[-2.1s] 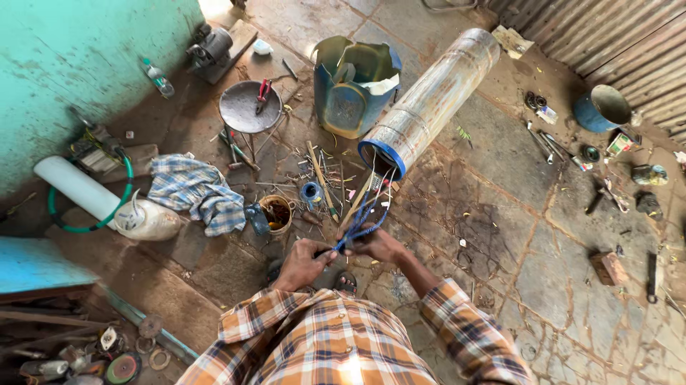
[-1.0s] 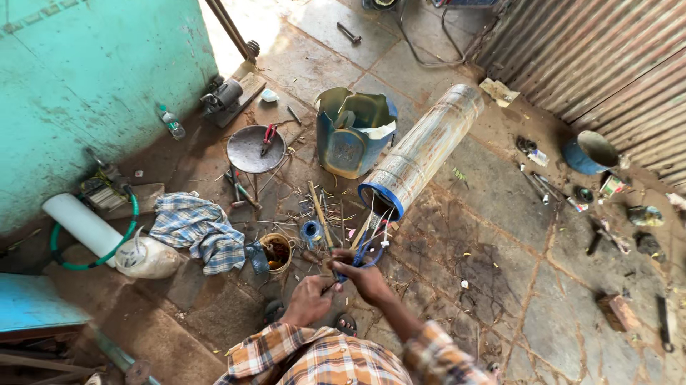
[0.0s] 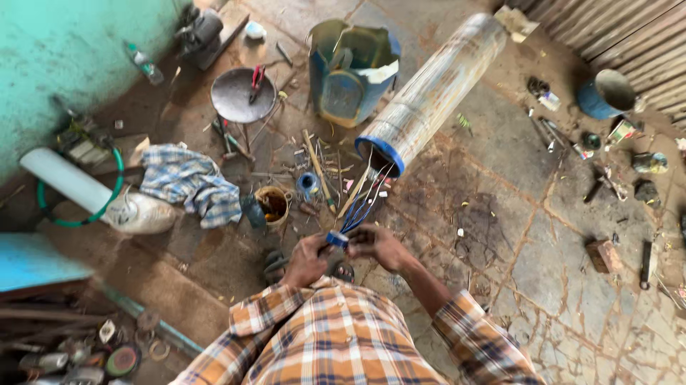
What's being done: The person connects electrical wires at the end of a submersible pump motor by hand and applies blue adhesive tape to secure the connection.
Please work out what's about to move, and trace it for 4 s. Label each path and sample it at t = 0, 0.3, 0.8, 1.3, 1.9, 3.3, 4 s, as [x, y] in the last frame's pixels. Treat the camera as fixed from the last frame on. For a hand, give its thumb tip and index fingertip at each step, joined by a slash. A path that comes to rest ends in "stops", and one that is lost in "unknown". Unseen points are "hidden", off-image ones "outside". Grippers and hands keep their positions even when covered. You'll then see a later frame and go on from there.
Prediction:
roll of blue tape: [337, 238] [334, 234] [325, 222] [325, 220] [337, 219] [339, 207] [342, 212]
bundle of blue-taped motor wires: [358, 211] [357, 216] [352, 211] [347, 196] [355, 192] [349, 192] [347, 197]
left hand: [326, 249]/[334, 242] [331, 248]/[331, 249] [330, 233]/[331, 238] [327, 231]/[328, 227] [334, 224]/[334, 220] [333, 229]/[332, 228] [322, 225]/[325, 217]
right hand: [347, 250]/[344, 241] [332, 235]/[328, 222] [337, 235]/[339, 230] [353, 215]/[337, 219] [378, 206]/[355, 212] [345, 214]/[340, 209] [348, 218]/[338, 207]

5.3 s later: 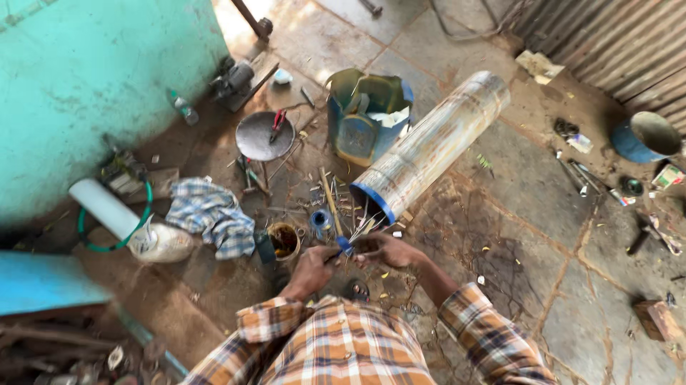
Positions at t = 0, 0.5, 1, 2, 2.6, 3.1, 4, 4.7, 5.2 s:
roll of blue tape: [344, 245] [348, 252] [348, 250] [356, 247] [361, 247] [346, 257] [320, 275] [308, 275] [303, 282]
bundle of blue-taped motor wires: [357, 232] [357, 238] [361, 235] [366, 234] [365, 236] [368, 238] [351, 262] [341, 259] [340, 260]
left hand: [338, 258]/[340, 252] [340, 258]/[341, 264] [347, 260]/[346, 261] [348, 252]/[349, 251] [347, 250]/[351, 246] [356, 258]/[359, 257] [304, 282]/[310, 268] [304, 265]/[305, 268] [301, 280]/[307, 273]
right hand: [357, 247]/[356, 243] [351, 259]/[344, 244] [344, 237]/[344, 240] [349, 236]/[352, 239] [360, 249]/[360, 241] [411, 252]/[404, 253] [321, 287]/[319, 279] [310, 288]/[309, 282] [304, 297]/[304, 289]

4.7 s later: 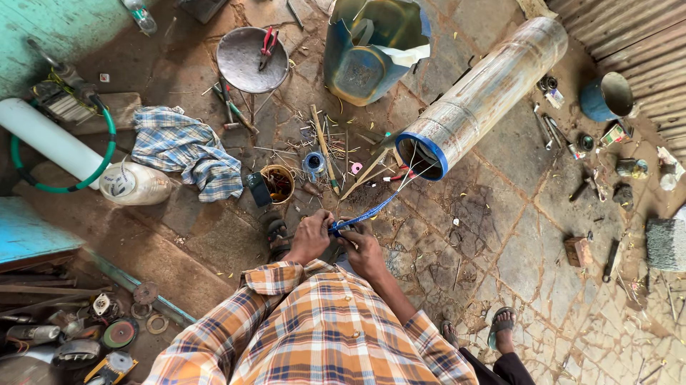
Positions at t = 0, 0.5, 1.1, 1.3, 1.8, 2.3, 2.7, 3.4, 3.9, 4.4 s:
roll of blue tape: [336, 229] [341, 238] [341, 225] [342, 224] [346, 223] [347, 236] [346, 237] [351, 237] [340, 226] [347, 229]
bundle of blue-taped motor wires: [372, 212] [376, 214] [378, 215] [377, 217] [380, 213] [382, 212] [379, 218] [384, 222] [379, 214] [386, 215]
left hand: [329, 218]/[329, 221] [333, 235]/[338, 228] [338, 230]/[339, 243] [339, 230]/[338, 247] [343, 235]/[347, 236] [339, 241]/[343, 240] [343, 247]/[340, 253] [356, 255]/[354, 247] [341, 237]/[344, 252] [347, 247]/[347, 252]
right hand: [342, 242]/[339, 236] [344, 254]/[343, 245] [373, 224]/[357, 231] [368, 232]/[351, 223] [382, 231]/[364, 232] [357, 254]/[353, 238] [351, 244]/[345, 222] [358, 241]/[355, 251] [361, 234]/[359, 229] [353, 237]/[355, 239]

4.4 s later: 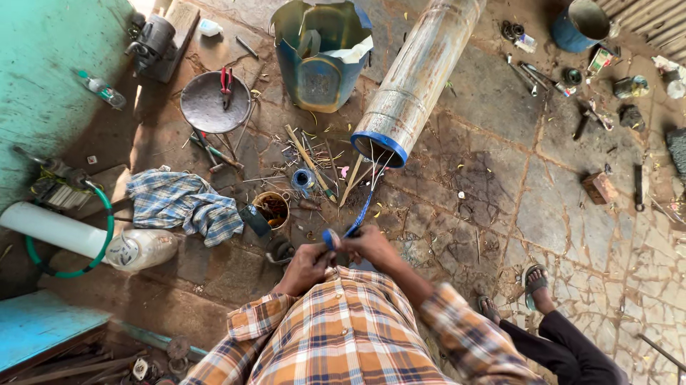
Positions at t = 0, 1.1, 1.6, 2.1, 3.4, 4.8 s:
roll of blue tape: [331, 238] [347, 240] [345, 239] [341, 236] [331, 223] [349, 217]
left hand: [332, 256]/[335, 260] [337, 246]/[340, 240] [338, 246]/[336, 245] [335, 231]/[333, 250] [330, 225]/[332, 241] [338, 233]/[341, 230]
right hand: [337, 245]/[342, 246] [351, 252]/[348, 243] [351, 248]/[341, 237] [346, 248]/[329, 222] [344, 233]/[327, 217] [354, 230]/[345, 218]

